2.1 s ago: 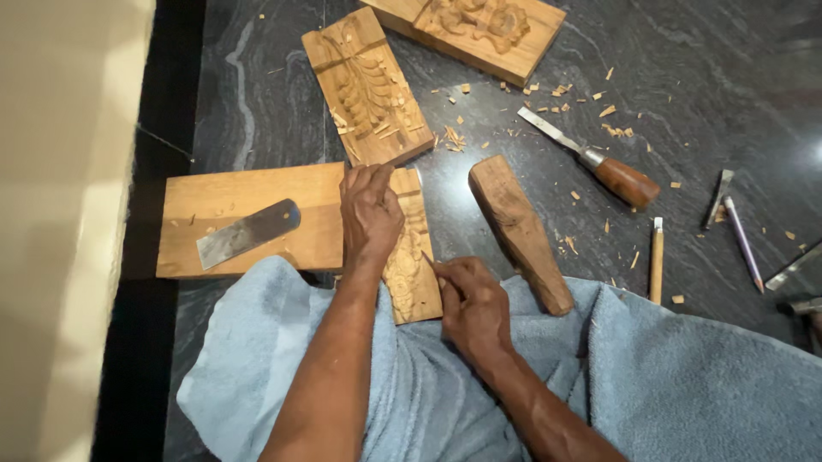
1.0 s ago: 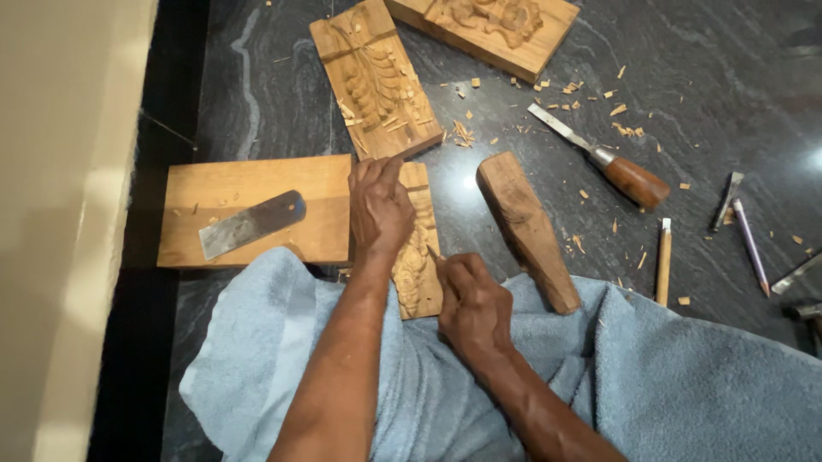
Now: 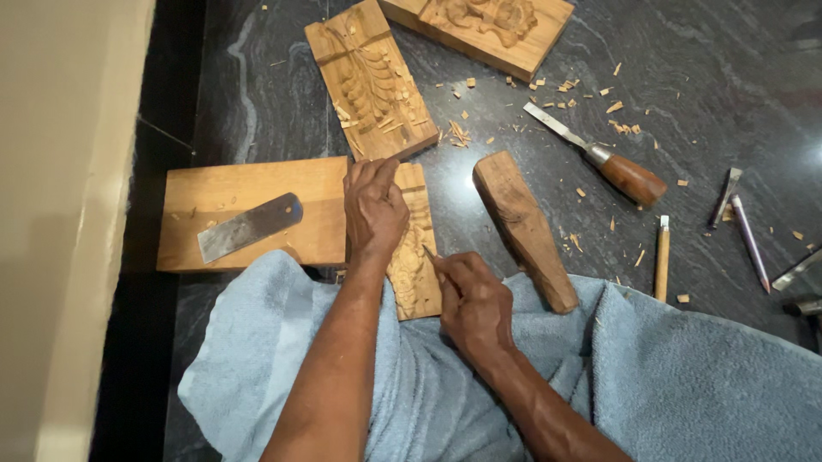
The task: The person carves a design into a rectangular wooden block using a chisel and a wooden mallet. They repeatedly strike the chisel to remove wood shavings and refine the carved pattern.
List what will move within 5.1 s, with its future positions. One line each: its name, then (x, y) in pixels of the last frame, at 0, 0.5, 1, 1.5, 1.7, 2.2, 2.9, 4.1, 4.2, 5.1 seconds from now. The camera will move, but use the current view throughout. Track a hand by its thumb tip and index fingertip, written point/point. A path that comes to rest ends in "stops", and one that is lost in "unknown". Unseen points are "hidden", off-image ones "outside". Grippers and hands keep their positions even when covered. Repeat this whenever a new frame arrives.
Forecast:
small wooden-handled carving chisel: (435, 261) (436, 257) (441, 261) (439, 260) (474, 235) (466, 241) (436, 260) (471, 233) (475, 222) (388, 213)
wooden club mallet: (524, 230) (524, 230) (524, 230) (524, 230) (524, 230) (524, 230) (524, 230) (524, 230) (524, 230) (510, 219)
left hand: (388, 183)/(395, 161) (393, 185)/(400, 161) (390, 182)/(398, 159) (392, 186)/(397, 160) (390, 184)/(397, 160) (387, 185)/(394, 163) (386, 184)/(393, 164) (386, 182)/(392, 152) (402, 191)/(410, 154) (405, 209)/(412, 208)
right hand: (444, 274)/(436, 260) (447, 271)/(441, 262) (453, 274)/(444, 262) (448, 274)/(439, 264) (474, 257)/(475, 243) (473, 256)/(469, 235) (447, 277)/(438, 258) (483, 249)/(479, 229) (492, 236)/(485, 218) (511, 270)/(541, 231)

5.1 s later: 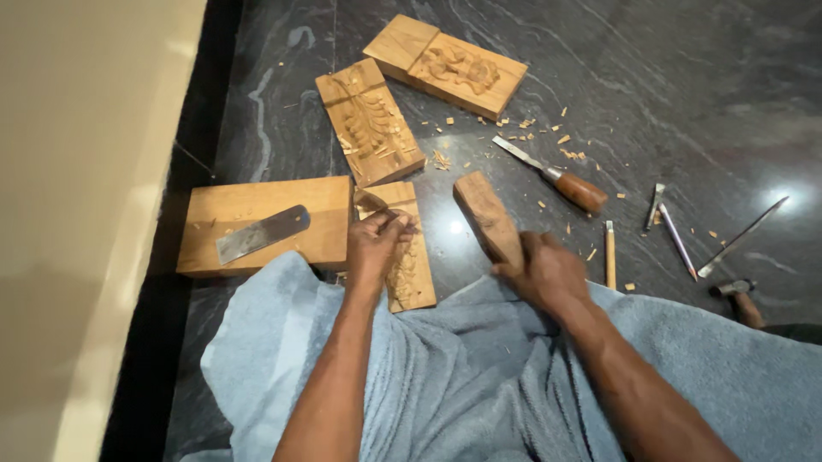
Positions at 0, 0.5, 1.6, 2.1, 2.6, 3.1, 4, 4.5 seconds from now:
small wooden-handled carving chisel: (389, 221) (403, 217) (411, 218) (408, 227) (409, 219) (389, 213) (400, 217) (400, 218)
wooden club mallet: (493, 226) (519, 200) (458, 182) (435, 196) (431, 185) (491, 149) (447, 179) (447, 179)
left hand: (404, 217)/(410, 217) (419, 225)/(418, 223) (422, 227)/(418, 217) (420, 230)/(417, 216) (421, 227)/(418, 214) (408, 218)/(410, 214) (418, 224)/(414, 216) (417, 226)/(413, 215)
right hand: (495, 270)/(520, 238) (520, 251)/(542, 216) (483, 241)/(502, 168) (474, 236)/(464, 189) (471, 229)/(457, 179) (497, 217)/(546, 131) (482, 238)/(495, 166) (480, 241)/(494, 167)

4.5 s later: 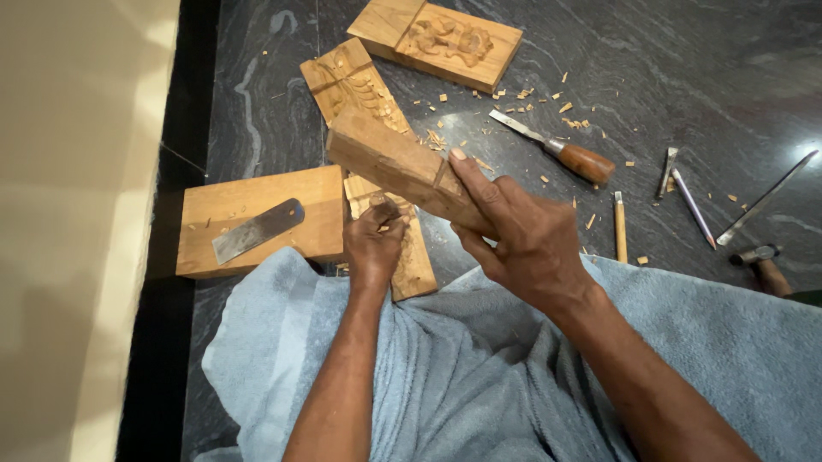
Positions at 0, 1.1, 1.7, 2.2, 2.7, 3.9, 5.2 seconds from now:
small wooden-handled carving chisel: (384, 212) (393, 216) (355, 209) (384, 209) (396, 219) (388, 208) (352, 191)
wooden club mallet: (414, 171) (398, 173) (469, 149) (472, 130) (408, 186) (427, 156) (477, 205)
left hand: (402, 218)/(398, 208) (405, 221)/(402, 209) (375, 207)/(378, 204) (405, 213)/(402, 210) (407, 216)/(403, 201) (406, 216)/(400, 206) (360, 188)/(363, 175)
right hand: (458, 232)/(459, 153) (454, 223)/(441, 167) (485, 217)/(504, 135) (495, 204)/(517, 118) (465, 225)/(440, 172) (466, 216)/(475, 133) (480, 244)/(499, 211)

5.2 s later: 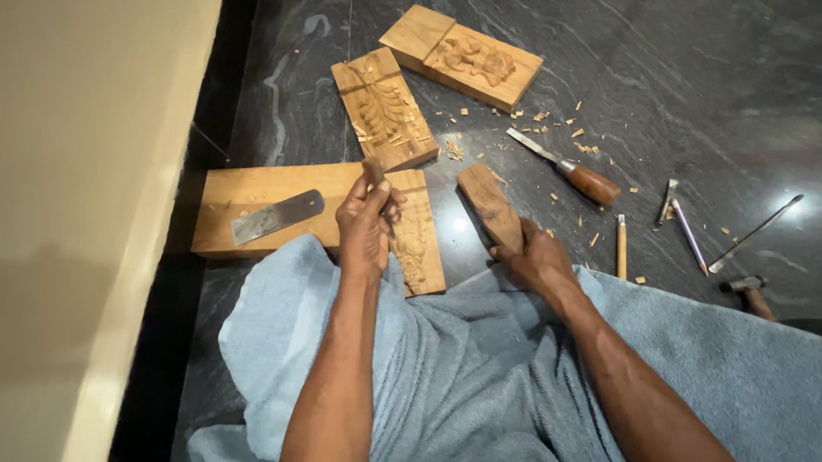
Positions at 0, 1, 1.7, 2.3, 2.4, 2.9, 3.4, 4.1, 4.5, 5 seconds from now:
small wooden-handled carving chisel: (378, 186) (458, 191) (432, 192) (429, 197) (431, 197) (446, 196) (457, 193) stops
wooden club mallet: (493, 213) (494, 220) (485, 217) (486, 214) (486, 213) (539, 119) (517, 150) (510, 174) (517, 161) (511, 168)
left hand: (386, 185)/(390, 173) (481, 195)/(476, 177) (428, 214)/(433, 209) (433, 208)/(433, 209) (434, 208)/(435, 210) (446, 212)/(446, 212) (451, 213)/(443, 215) (446, 216)/(442, 210) (454, 215)/(445, 209) (453, 215)/(450, 209)
right hand: (493, 250)/(512, 221) (487, 259)/(513, 226) (486, 259)/(515, 225) (487, 260)/(517, 240) (487, 258)/(517, 236) (554, 190)/(581, 154) (529, 206)/(540, 153) (540, 218)/(533, 165) stops

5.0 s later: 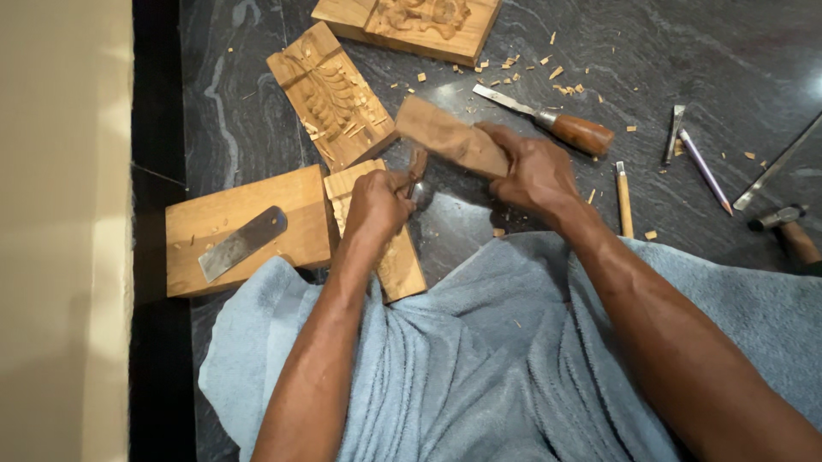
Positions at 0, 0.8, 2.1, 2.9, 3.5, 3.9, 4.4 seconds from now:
wooden club mallet: (457, 140) (465, 132) (466, 139) (465, 141) (479, 122) (479, 125) (472, 121)
right hand: (494, 185)/(481, 125) (498, 187)/(488, 123) (501, 189)/(488, 131) (504, 187)/(491, 128) (509, 179)/(512, 121) (513, 180)/(506, 116) (510, 181)/(503, 111)

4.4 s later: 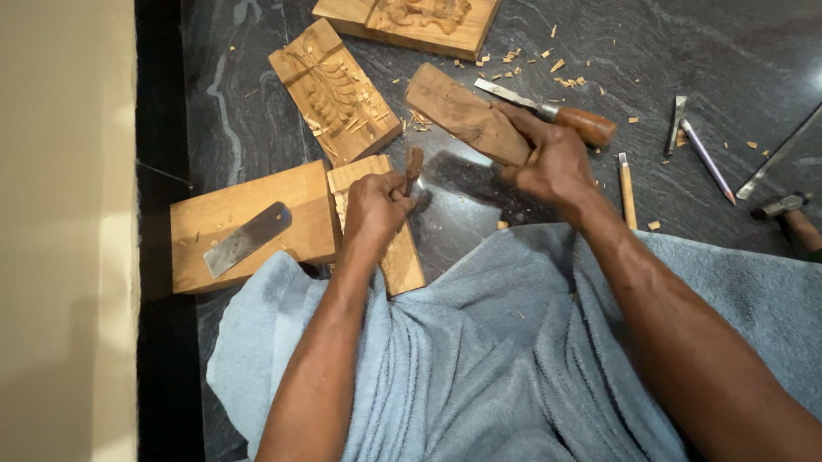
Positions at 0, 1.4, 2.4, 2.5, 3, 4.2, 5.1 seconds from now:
small wooden-handled carving chisel: (410, 177) (420, 177) (426, 184) (423, 184) (426, 181) (411, 184) (421, 187)
wooden club mallet: (471, 117) (477, 124) (482, 132) (484, 127) (476, 142) (495, 123) (465, 154)
left hand: (410, 200)/(405, 196) (415, 202)/(412, 193) (412, 209)/(413, 199) (409, 204)/(413, 196) (412, 206)/(412, 199) (402, 216)/(399, 210) (397, 204)/(411, 197)
right hand: (510, 177)/(502, 106) (507, 184)/(500, 122) (515, 183)/(509, 122) (512, 185)/(507, 123) (509, 196)/(500, 137) (516, 184)/(520, 120) (493, 209)/(494, 149)

